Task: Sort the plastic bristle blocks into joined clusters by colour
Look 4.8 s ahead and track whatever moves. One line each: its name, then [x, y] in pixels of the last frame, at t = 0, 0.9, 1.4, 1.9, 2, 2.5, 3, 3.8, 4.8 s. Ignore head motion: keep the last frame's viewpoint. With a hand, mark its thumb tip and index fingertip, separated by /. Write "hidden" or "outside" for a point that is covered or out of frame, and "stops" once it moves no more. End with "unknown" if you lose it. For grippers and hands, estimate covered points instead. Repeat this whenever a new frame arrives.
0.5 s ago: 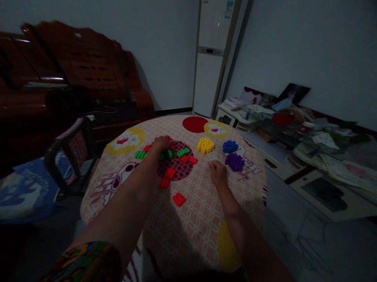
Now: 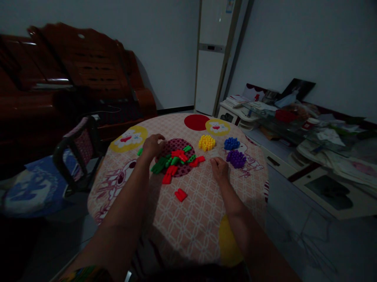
green bristle block: hidden [192, 160] [197, 162] [203, 164] [204, 164] [218, 156] stops
green bristle block: hidden hidden hidden hidden hidden hidden [177, 162] [216, 158] [215, 158]
left hand: [164, 143]/[163, 142] [180, 153]/[181, 149] [195, 165]/[195, 163] [203, 167]/[205, 160] [203, 166]/[206, 158] [181, 151]/[184, 149] [179, 168]/[180, 162] [215, 163]/[215, 158] [213, 162]/[214, 154]
right hand: [212, 159]/[213, 166] [199, 165]/[195, 163] [206, 161]/[203, 160] [205, 161]/[204, 159] [206, 162]/[205, 160] [218, 158]/[218, 157] [217, 160]/[217, 157] [219, 162]/[217, 157] [220, 162]/[217, 157]

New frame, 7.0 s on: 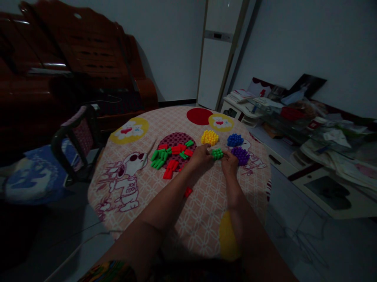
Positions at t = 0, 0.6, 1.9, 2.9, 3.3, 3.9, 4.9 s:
green bristle block: hidden hidden hidden [179, 151] [181, 149] [211, 156] [211, 157]
left hand: [211, 157]/[211, 147] [160, 156]/[159, 149] [171, 155]/[170, 155] [175, 152]/[176, 150] [180, 150]/[180, 149] [206, 156]/[210, 153] [158, 159]/[154, 156]

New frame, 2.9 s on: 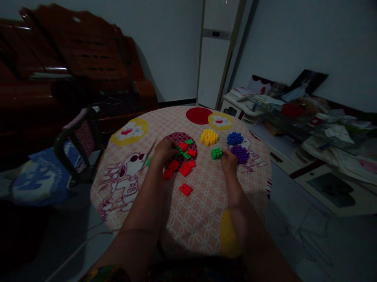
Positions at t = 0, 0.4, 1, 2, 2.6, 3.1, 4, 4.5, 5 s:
green bristle block: [178, 151] [180, 149] [211, 155] stops
green bristle block: hidden hidden [152, 162] [151, 163] [165, 151] [206, 144] [213, 146] [214, 149] [214, 149]
left hand: [175, 152]/[176, 149] [179, 150]/[180, 149] [205, 155]/[210, 152] [158, 159]/[154, 157] [164, 148]/[165, 145] [202, 143]/[207, 139] [208, 146]/[211, 142] [211, 147]/[211, 148] [167, 146]/[167, 146]

